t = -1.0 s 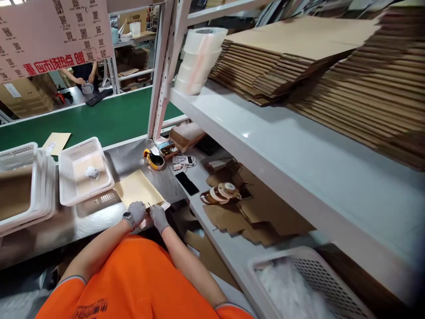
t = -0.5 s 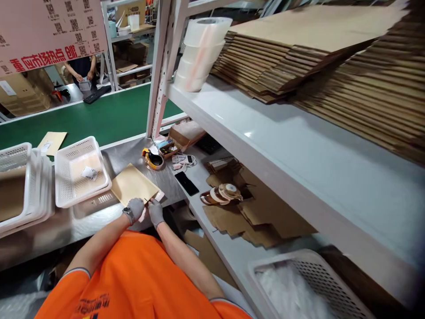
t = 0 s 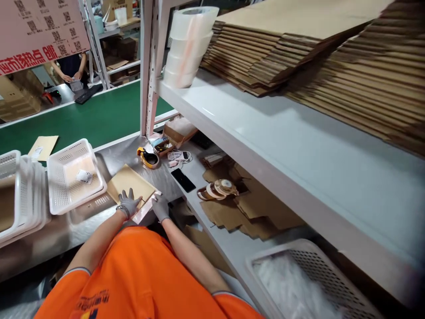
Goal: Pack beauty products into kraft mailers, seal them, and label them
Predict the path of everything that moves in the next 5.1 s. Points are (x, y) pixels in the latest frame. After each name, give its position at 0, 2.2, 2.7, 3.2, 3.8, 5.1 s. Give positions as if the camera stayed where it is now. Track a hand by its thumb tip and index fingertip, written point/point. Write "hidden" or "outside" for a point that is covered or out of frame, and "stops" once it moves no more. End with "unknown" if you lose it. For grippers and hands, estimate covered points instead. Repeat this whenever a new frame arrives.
left hand: (139, 209)/(141, 197) (128, 221)/(138, 208) (131, 220)/(137, 209) (127, 223)/(134, 215) (121, 217)/(128, 207) (85, 178)/(84, 178)

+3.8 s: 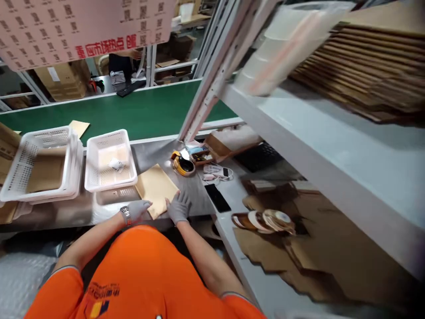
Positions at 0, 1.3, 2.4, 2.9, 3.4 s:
white shipping label: (117, 165) (112, 163) (156, 212) (157, 203) (153, 202)
left hand: (143, 211)/(151, 205) (116, 165)/(115, 165) (152, 193)/(146, 202) (164, 214)/(161, 212) (160, 211)/(158, 210)
right hand: (166, 199)/(175, 192) (175, 203)/(179, 195) (160, 217)/(162, 221) (166, 210)/(162, 215) (163, 218)/(160, 220)

